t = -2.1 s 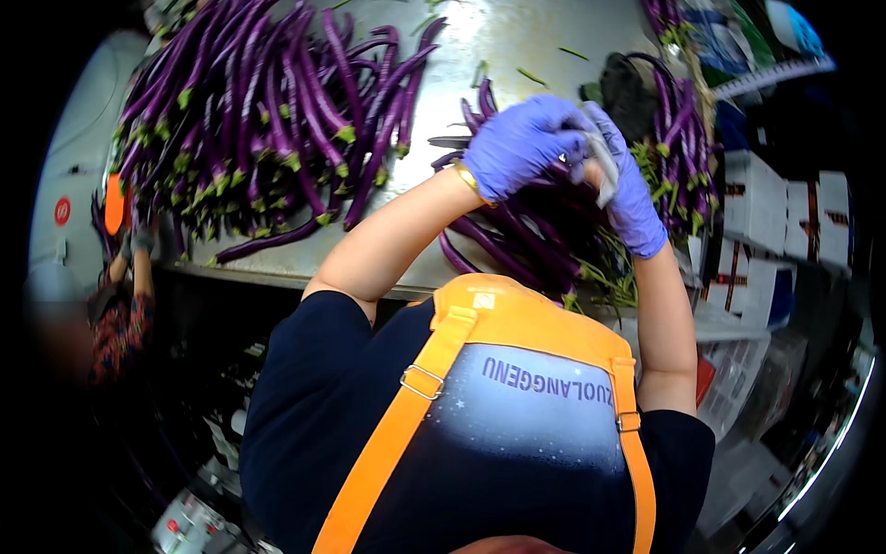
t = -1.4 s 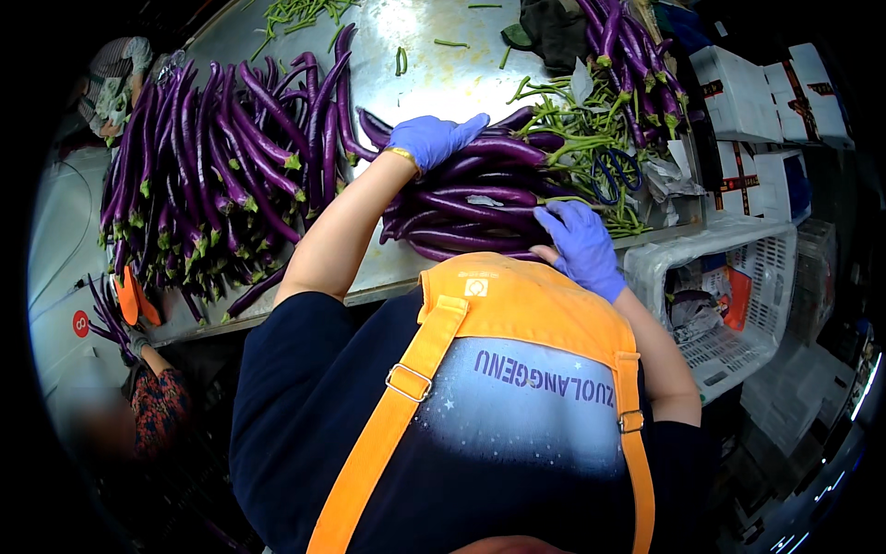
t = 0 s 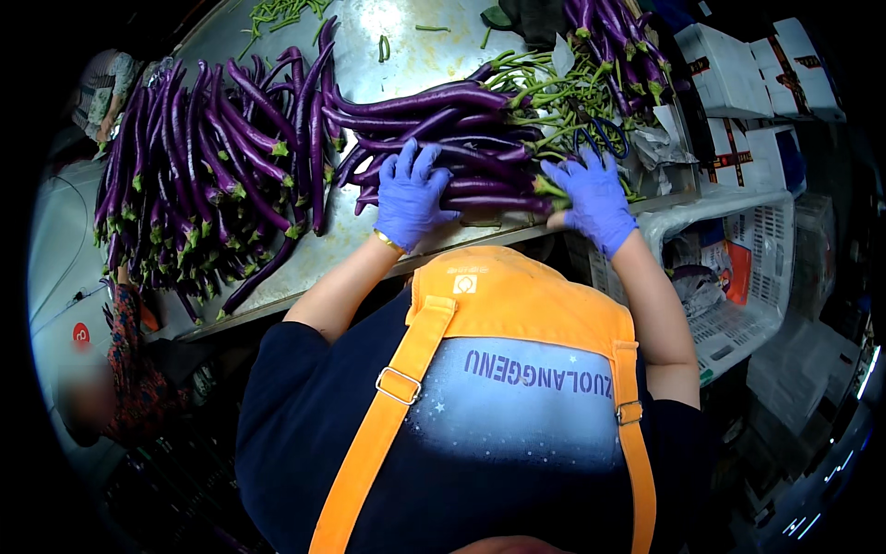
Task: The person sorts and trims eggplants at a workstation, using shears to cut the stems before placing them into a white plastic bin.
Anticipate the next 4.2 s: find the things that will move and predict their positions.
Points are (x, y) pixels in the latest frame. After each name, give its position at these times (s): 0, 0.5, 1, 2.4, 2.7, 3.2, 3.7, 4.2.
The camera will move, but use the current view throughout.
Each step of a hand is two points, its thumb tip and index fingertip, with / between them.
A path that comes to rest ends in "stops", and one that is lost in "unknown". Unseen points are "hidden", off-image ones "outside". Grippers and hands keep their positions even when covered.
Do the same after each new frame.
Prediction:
heap of long-stemmed eggplants: (450, 155) (428, 161) (430, 153) (429, 133) (427, 122) (426, 118) (438, 130) (447, 144)
small crumpled paper scrap: hidden hidden hidden (495, 197) (489, 192) (489, 197) (644, 147) hidden
left hand: (452, 212)/(448, 173) (439, 237)/(447, 195) (469, 210)/(477, 152) (426, 170)/(462, 146) (427, 152)/(442, 98) (419, 143)/(424, 72) (439, 195)/(433, 114) (453, 80)/(440, 47)
right hand: (550, 219)/(547, 166) (498, 171)/(490, 157) (614, 110)/(615, 68) (498, 207)/(506, 181) (488, 210)/(486, 177) (515, 200)/(505, 190) (637, 170)/(650, 146) (596, 152)/(598, 114)

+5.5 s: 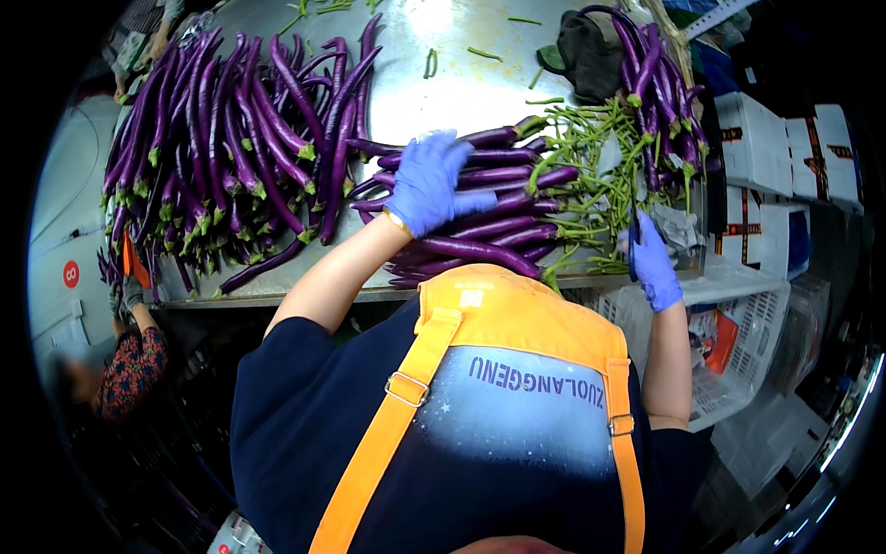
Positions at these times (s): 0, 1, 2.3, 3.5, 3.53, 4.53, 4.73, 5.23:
blue-handled shears: (634, 229) (630, 206) stops
pair of slim eggplants: hidden (699, 367) (723, 373) (689, 323) (693, 327) hidden hidden hidden
crumpled newspaper wad: hidden (709, 348) (737, 285) hidden hidden hidden hidden (659, 293)
crumpled newspaper sheet: (690, 365) (690, 365) (690, 365) (690, 365) (690, 365) (690, 365) (690, 365) (674, 357)
left hand: (488, 201)/(468, 150) (479, 237)/(510, 176) (731, 334)/(728, 302) (570, 154)/(587, 95) (539, 148)/(557, 92) (511, 113)/(503, 84) (495, 53)/(526, 31) (458, 82)/(490, 68)
right hand: (620, 237)/(630, 207) (690, 276)/(689, 268) (724, 373)/(725, 348) (684, 312)/(682, 310) (689, 318)/(688, 316) (531, 211)/(543, 188) (541, 227)/(549, 199) (687, 370)/(691, 360)

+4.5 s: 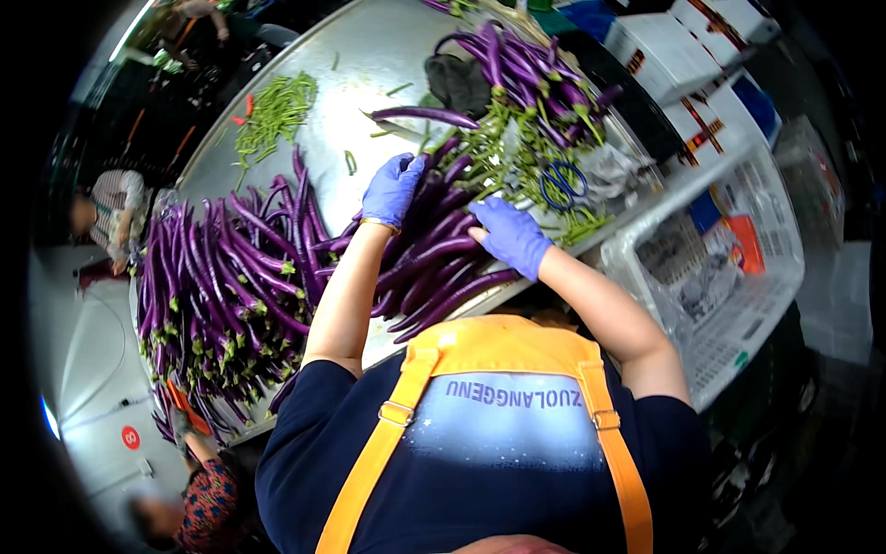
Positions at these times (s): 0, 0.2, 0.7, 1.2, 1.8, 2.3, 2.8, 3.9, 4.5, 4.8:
bunch of long purple eggplants: hidden hidden hidden hidden hidden (697, 227) (697, 227) (712, 240) (753, 234) (747, 157)
crumpled newspaper wad: hidden hidden (654, 237) (654, 237) (654, 237) (635, 244) (628, 248) hidden hidden hidden
crumpled newspaper sheet: (713, 277) (713, 277) (708, 282) (700, 294) (703, 270) (673, 246) (705, 294) stops
left hand: (418, 166)/(403, 148) (387, 128)/(397, 98) (364, 167)/(378, 143) (531, 145)/(569, 147) (653, 297)/(665, 289) (643, 285)/(640, 273) (632, 312)/(626, 300) (713, 237)/(703, 209) (745, 256)/(739, 241) (746, 174)/(744, 159)
right hand: (474, 232)/(475, 208) (485, 238)/(480, 212) (720, 288)/(719, 276) (712, 295)/(709, 288) (701, 283)/(705, 286) (680, 257)/(673, 259) (672, 241)/(680, 256) (697, 237)/(700, 228) (765, 199)/(754, 187) (696, 220)/(698, 216)

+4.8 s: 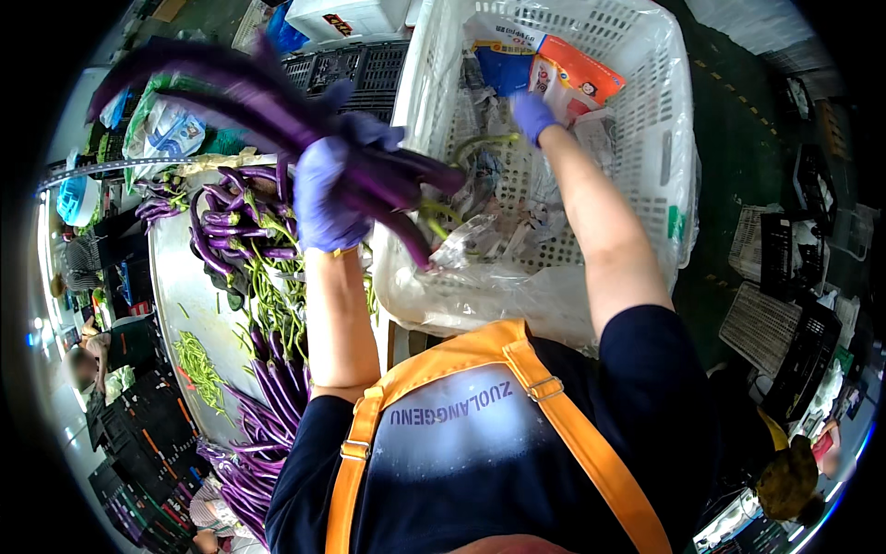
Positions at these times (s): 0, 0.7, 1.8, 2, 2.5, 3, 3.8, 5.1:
bunch of long purple eggplants: (298, 138) (250, 186) (180, 160) (206, 156) (209, 174) (215, 197) (281, 458) hidden
curved purple eggplant: hidden (381, 224) (359, 124) (378, 118) outside (600, 1) (270, 438) hidden
heap of long-stemmed eggplants: (281, 381) (281, 381) (281, 381) (281, 381) (281, 381) (281, 381) (281, 381) (315, 387)
crumpled newspaper sheet: (554, 187) (537, 180) (553, 177) stops
left hand: (326, 148)/(350, 86) (277, 217)/(303, 144) (217, 120)/(240, 55) (250, 131)/(274, 59) (233, 134)/(251, 95) (233, 177)/(258, 137) (278, 440)/(275, 409) (368, 413)/(309, 402)
right hand: (501, 102)/(501, 94) (538, 140)/(539, 144) (522, 160)/(527, 108) (368, 164)/(379, 71) (533, 58)/(541, 28) (569, 39)/outside (297, 424)/(262, 435) (367, 365)/(359, 342)

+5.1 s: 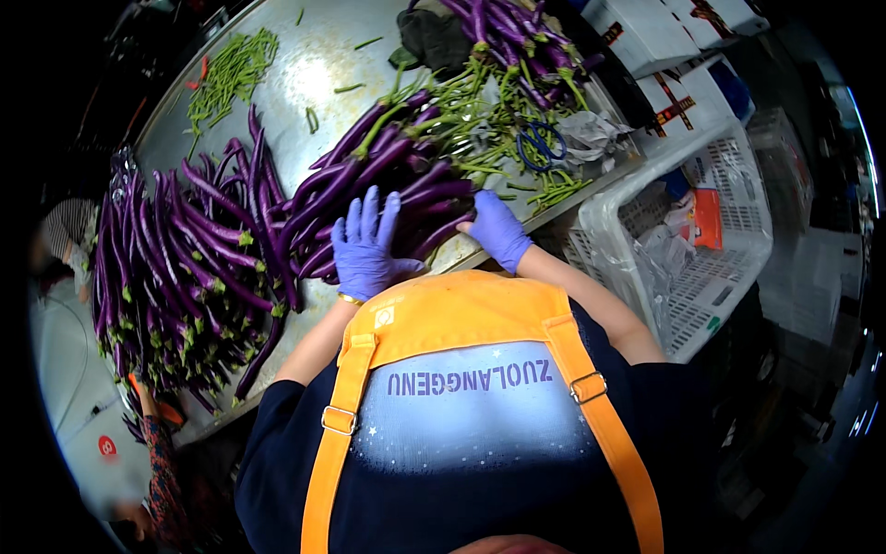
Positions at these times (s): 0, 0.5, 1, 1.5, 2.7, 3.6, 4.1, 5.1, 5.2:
blue-handled shears: (534, 144) (524, 140) (549, 197) (520, 223) (494, 203) (497, 190) (494, 189) (456, 199) (457, 199)
long purple eggplant: hidden (429, 186) (414, 185) (426, 200) (414, 215) (407, 225) stops
long purple eggplant: hidden hidden hidden hidden hidden (370, 151) (372, 152) (387, 160) (391, 163)
left hand: (415, 266)/(397, 195) (412, 221)/(390, 176) (405, 202)/(388, 182) (413, 216)/(403, 190) (403, 234)/(390, 206) (394, 199)/(402, 165) (384, 181)/(391, 151) (386, 174)/(393, 137) (388, 177)/(396, 142)
right hand: (461, 227)/(475, 204) (532, 136)/(534, 123) (537, 200)/(530, 199) (513, 226)/(502, 227) (475, 199)/(490, 217) (479, 201)/(486, 191) (483, 197)/(489, 207) (454, 180)/(433, 210) (451, 184)/(438, 212)

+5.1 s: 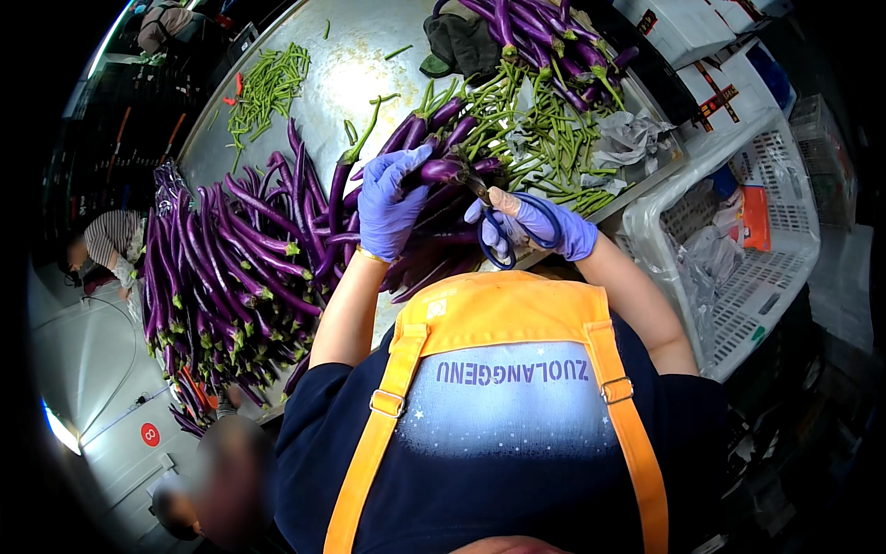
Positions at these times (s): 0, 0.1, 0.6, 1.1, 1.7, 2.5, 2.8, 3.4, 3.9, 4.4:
blue-handled shears: (496, 211) (497, 210) (524, 201) (510, 199) (526, 199) (523, 182) (520, 184) (497, 180) (523, 187) (554, 197)
long purple eggplant: (426, 172) (430, 174) (422, 202) hidden hidden hidden hidden hidden hidden hidden
long purple eggplant: hidden hidden hidden (401, 194) (455, 187) (465, 190) (457, 189) (459, 189) (460, 189) (468, 202)
left hand: (424, 186)/(428, 152) (427, 190)/(431, 157) (376, 171)/(361, 145) (458, 187)/(455, 165) (463, 209)/(445, 172) (486, 215)/(459, 177) (444, 185)/(435, 177) (419, 172)/(399, 172) (448, 211)/(440, 187) (457, 221)/(450, 193)
right hand: (492, 192)/(473, 221) (489, 196)/(478, 223) (510, 212)/(526, 225) (486, 207)/(503, 209) (503, 199)/(532, 231) (486, 176)/(524, 195) (487, 185)/(520, 200) (472, 182)/(490, 193) (490, 198)/(503, 215) (538, 211)/(544, 216)

